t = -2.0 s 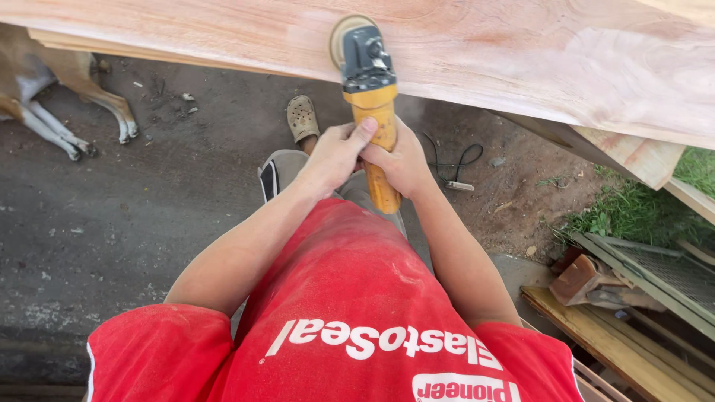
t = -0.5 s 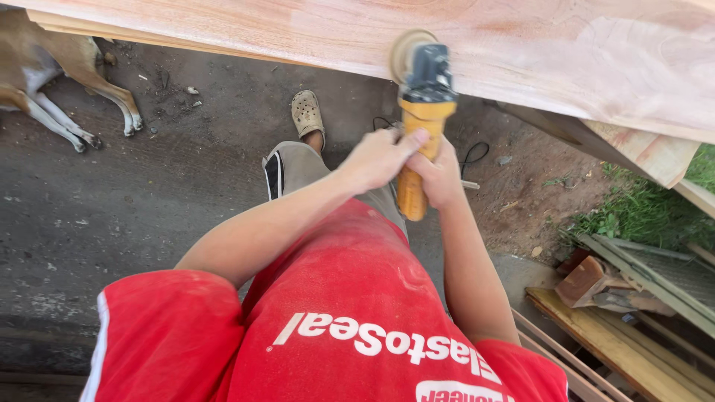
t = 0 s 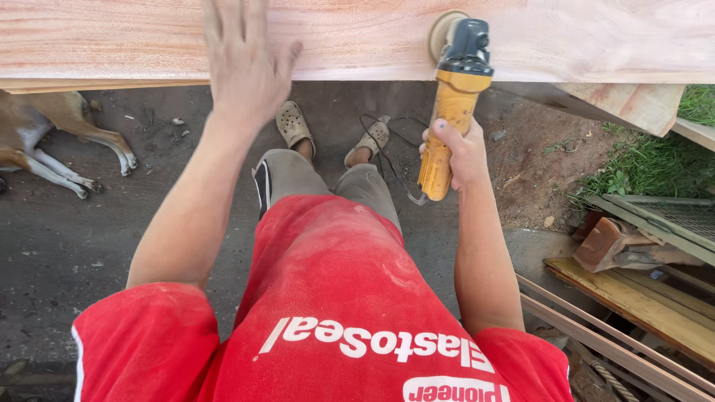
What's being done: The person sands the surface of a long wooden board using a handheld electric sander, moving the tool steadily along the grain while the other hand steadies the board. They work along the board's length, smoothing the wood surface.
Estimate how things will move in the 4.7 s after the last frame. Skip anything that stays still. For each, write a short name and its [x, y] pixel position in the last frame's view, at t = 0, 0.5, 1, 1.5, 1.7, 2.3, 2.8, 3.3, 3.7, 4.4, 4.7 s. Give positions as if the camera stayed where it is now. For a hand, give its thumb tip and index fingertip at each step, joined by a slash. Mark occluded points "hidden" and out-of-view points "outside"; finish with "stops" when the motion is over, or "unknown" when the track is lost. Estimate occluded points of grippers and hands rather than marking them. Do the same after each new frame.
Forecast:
yellow and black electric sander: [457, 100] [384, 124] [399, 88] [518, 66] [556, 63] [498, 56] [528, 33] [595, 34] [663, 48] [679, 29] [653, 35]
left hand: [290, 43]/outside outside outside outside outside outside outside outside outside outside outside
right hand: [440, 125]/[438, 118] [375, 161]/[378, 145] [388, 123]/[389, 112] [501, 82]/[495, 78] [538, 72]/[528, 73] [484, 73]/[476, 73] [512, 49]/[499, 51] [585, 46]/[567, 44] [663, 47]/[631, 53] [666, 35]/[642, 35] [638, 49]/[620, 47]

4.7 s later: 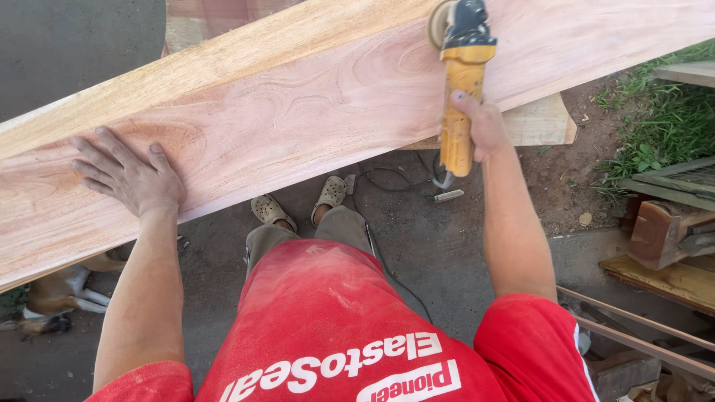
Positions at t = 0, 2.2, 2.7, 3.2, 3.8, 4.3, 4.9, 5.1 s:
yellow and black electric sander: [464, 76] [194, 179] [173, 204] [253, 158] [336, 117] [386, 88] [311, 139] [379, 112]
long pinkish wooden board: [330, 105] hidden hidden [243, 139] [291, 115] stops
right hand: [451, 95]/[448, 92] [185, 200]/[205, 189] [165, 236]/[188, 219] [247, 178]/[256, 170] [325, 136]/[329, 129] [373, 104]/[375, 101] [306, 159]/[306, 146] [368, 128]/[370, 124]

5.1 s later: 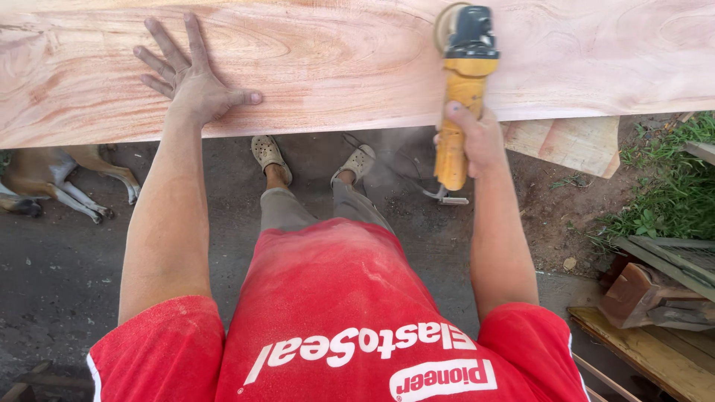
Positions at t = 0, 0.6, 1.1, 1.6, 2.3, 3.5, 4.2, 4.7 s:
yellow and black electric sander: [465, 89] [337, 67] [500, 68] [385, 120] [434, 117] [402, 152] [399, 160] [490, 152]
left hand: [268, 99]/[186, 7] [274, 98]/[197, 4] [275, 98]/[191, 2] [268, 99]/[189, 7] [261, 83]/[192, 5] [254, 88]/[186, 10] [249, 85]/[180, 8] [258, 82]/[187, 3]
right hand: [448, 103]/[448, 101] [323, 90]/[329, 80] [487, 80]/[482, 80] [376, 145]/[378, 138] [420, 139]/[420, 133] [393, 177]/[394, 163] [391, 187]/[393, 172] [475, 167]/[472, 163]

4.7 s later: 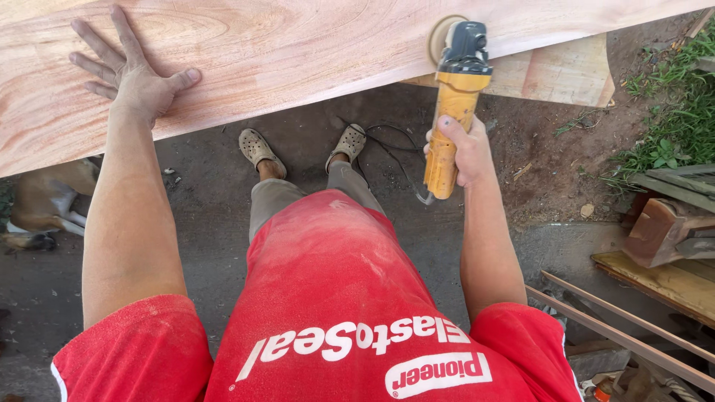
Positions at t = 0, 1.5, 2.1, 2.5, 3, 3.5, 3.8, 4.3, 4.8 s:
yellow and black electric sander: [457, 100] [477, 84] [357, 75] [482, 46] [381, 44] [374, 17] [418, 35] [189, 121] [224, 121]
long pinkish wooden board: [330, 42] [330, 42] [330, 42] [330, 42] [330, 42] [330, 42] [330, 42] [330, 42] [115, 74]
right hand: [444, 120]/[442, 116] [467, 107]/[465, 101] [356, 104]/[356, 95] [469, 66]/[468, 61] [369, 73]/[371, 67] [366, 43]/[369, 38] [409, 59]/[407, 61] [194, 150]/[204, 139] [220, 149]/[234, 139]

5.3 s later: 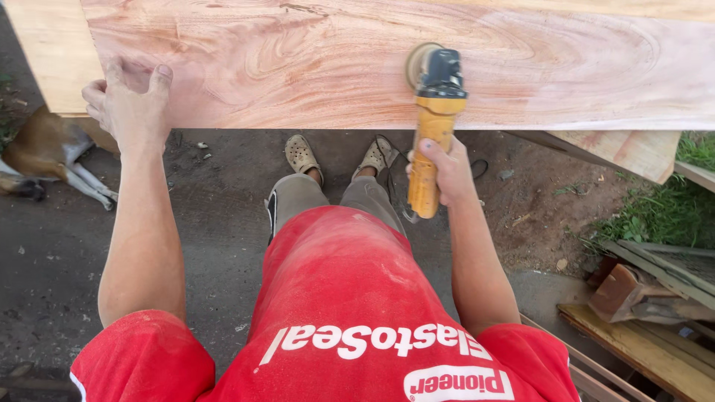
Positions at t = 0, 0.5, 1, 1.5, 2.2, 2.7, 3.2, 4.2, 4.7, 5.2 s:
yellow and black electric sander: [436, 123] [455, 110] [495, 107] [451, 111] [523, 117] [461, 113] [553, 102] [544, 104] [452, 111] [573, 104]
long pinkish wooden board: [369, 65] [397, 66] stops
left hand: [165, 71]/[116, 56] [313, 58]/[270, 17] [306, 54]/[262, 10] [308, 55]/[265, 12] [313, 50]/[269, 3] stops
right hand: [423, 143]/[419, 139] [442, 127]/[441, 126] [481, 121]/[474, 121] [437, 128]/[434, 124] [503, 124]/[497, 122] [445, 129]/[444, 124] [535, 108]/[527, 112] [522, 112]/[514, 115] [436, 125]/[435, 120] [558, 109]/[546, 110]

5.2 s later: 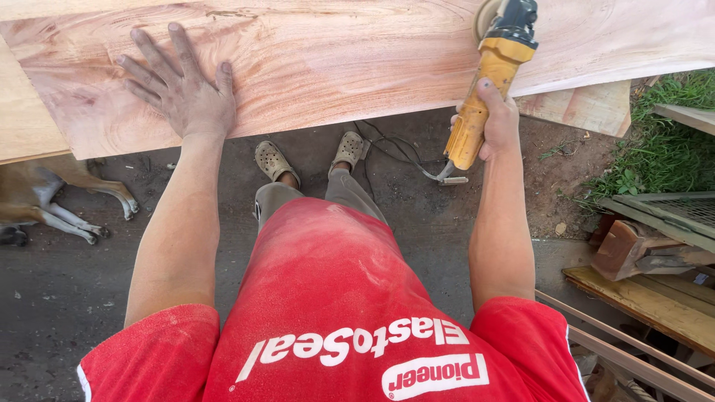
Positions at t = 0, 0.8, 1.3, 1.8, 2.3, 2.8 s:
yellow and black electric sander: [496, 74] [458, 79] [352, 65] [530, 40] [450, 101] [524, 89]
left hand: [228, 63]/[172, 23] [223, 62]/[162, 21] [249, 93]/[163, 20] [250, 93]/[158, 18] [242, 95]/[149, 17] [244, 93]/[150, 20]
right hand: [480, 81]/[474, 84] [445, 91]/[442, 93] [348, 84]/[348, 75] [515, 48]/[506, 53] [443, 119]/[440, 112] [513, 102]/[505, 101]

